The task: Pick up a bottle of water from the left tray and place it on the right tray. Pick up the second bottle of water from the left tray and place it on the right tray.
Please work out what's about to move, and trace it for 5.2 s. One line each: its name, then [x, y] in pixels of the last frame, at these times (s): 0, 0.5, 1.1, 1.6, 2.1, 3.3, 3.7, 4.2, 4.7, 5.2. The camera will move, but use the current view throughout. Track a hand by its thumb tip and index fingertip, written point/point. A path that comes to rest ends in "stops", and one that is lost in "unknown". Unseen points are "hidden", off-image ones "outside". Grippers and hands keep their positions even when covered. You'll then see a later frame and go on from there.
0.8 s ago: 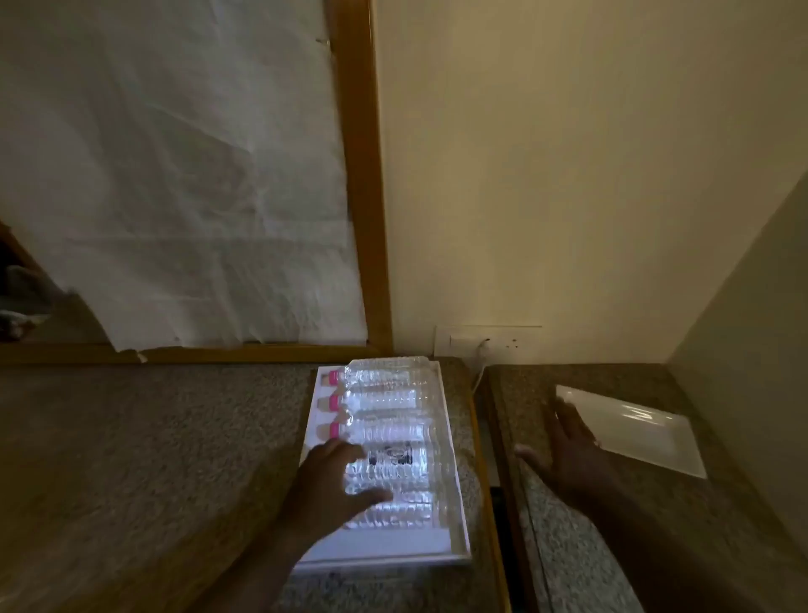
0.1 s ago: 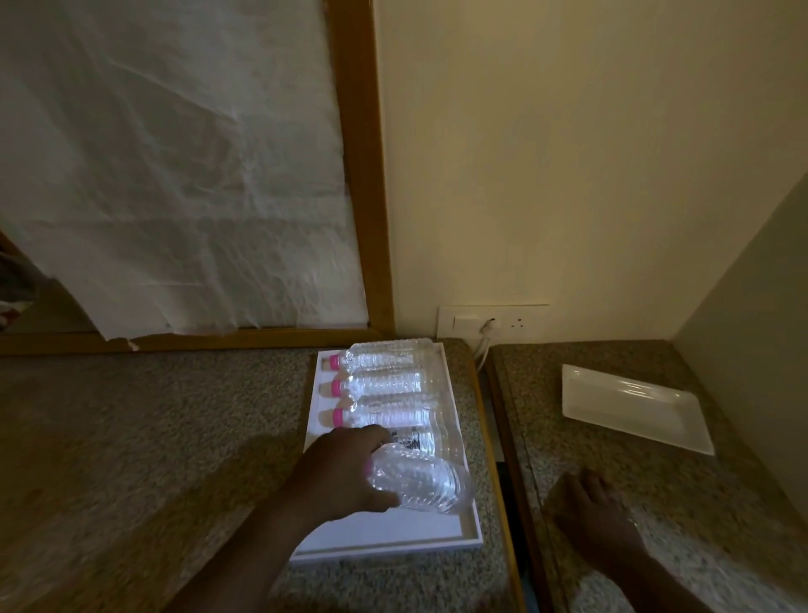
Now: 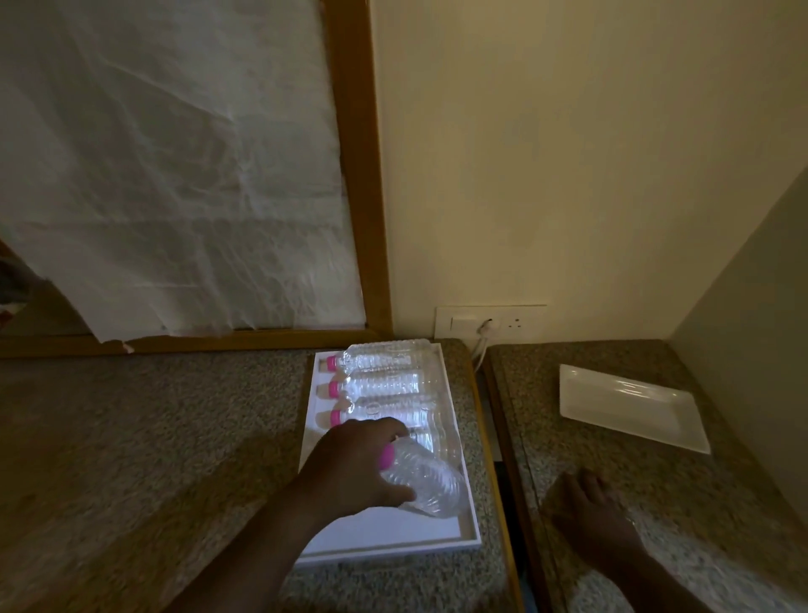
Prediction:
clear water bottle with pink cap: [418, 475] [450, 465] [630, 384] [687, 387] stops
clear water bottle with pink cap: [419, 441] [419, 441] [419, 441] [419, 441] [419, 441] [419, 441] [393, 484] [387, 490] [447, 463] [541, 388]
left hand: [421, 501]/[409, 431] [476, 504]/[455, 442] [648, 419]/[646, 376] [708, 418]/[682, 372] [710, 411]/[679, 366] [398, 483]/[383, 430] [387, 519]/[381, 462] [381, 523]/[377, 462] [474, 506]/[456, 441] [533, 425]/[509, 368]
right hand: [550, 507]/[569, 469] [547, 512]/[572, 469] [650, 517]/[668, 488] [658, 510]/[678, 483] [662, 509]/[683, 478] [557, 504]/[569, 469] [556, 507]/[572, 468] [556, 509]/[573, 472] [557, 505]/[572, 468] [610, 516]/[627, 488]

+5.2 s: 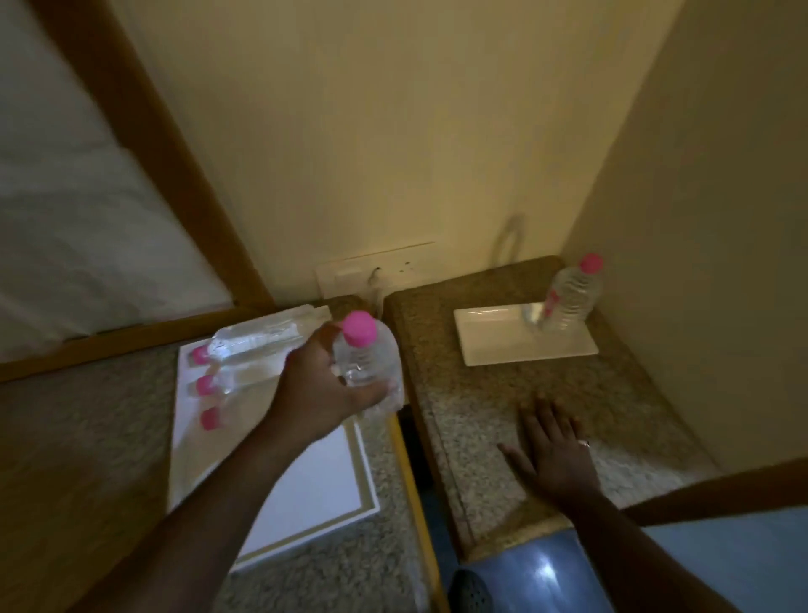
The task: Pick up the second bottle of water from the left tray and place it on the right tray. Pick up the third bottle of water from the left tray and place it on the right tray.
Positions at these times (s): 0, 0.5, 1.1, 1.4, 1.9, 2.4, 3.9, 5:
clear water bottle with pink cap: [367, 363] [535, 299] stops
clear water bottle with pink cap: [246, 408] [246, 408] [246, 408] [246, 408] [246, 408] [246, 408] [301, 401] [508, 298]
left hand: [396, 390]/[366, 330] [554, 322]/[540, 277] [545, 321]/[532, 276] [533, 327]/[509, 274] [395, 392]/[369, 346] [279, 434]/[260, 375] [330, 418]/[297, 362] [504, 321]/[498, 281]
right hand: [506, 441]/[524, 408] [565, 425]/[579, 390] [564, 427]/[581, 389] [565, 426]/[582, 388] [469, 441]/[481, 407] [454, 438]/[475, 417] [457, 441]/[475, 407] [527, 416]/[546, 386]

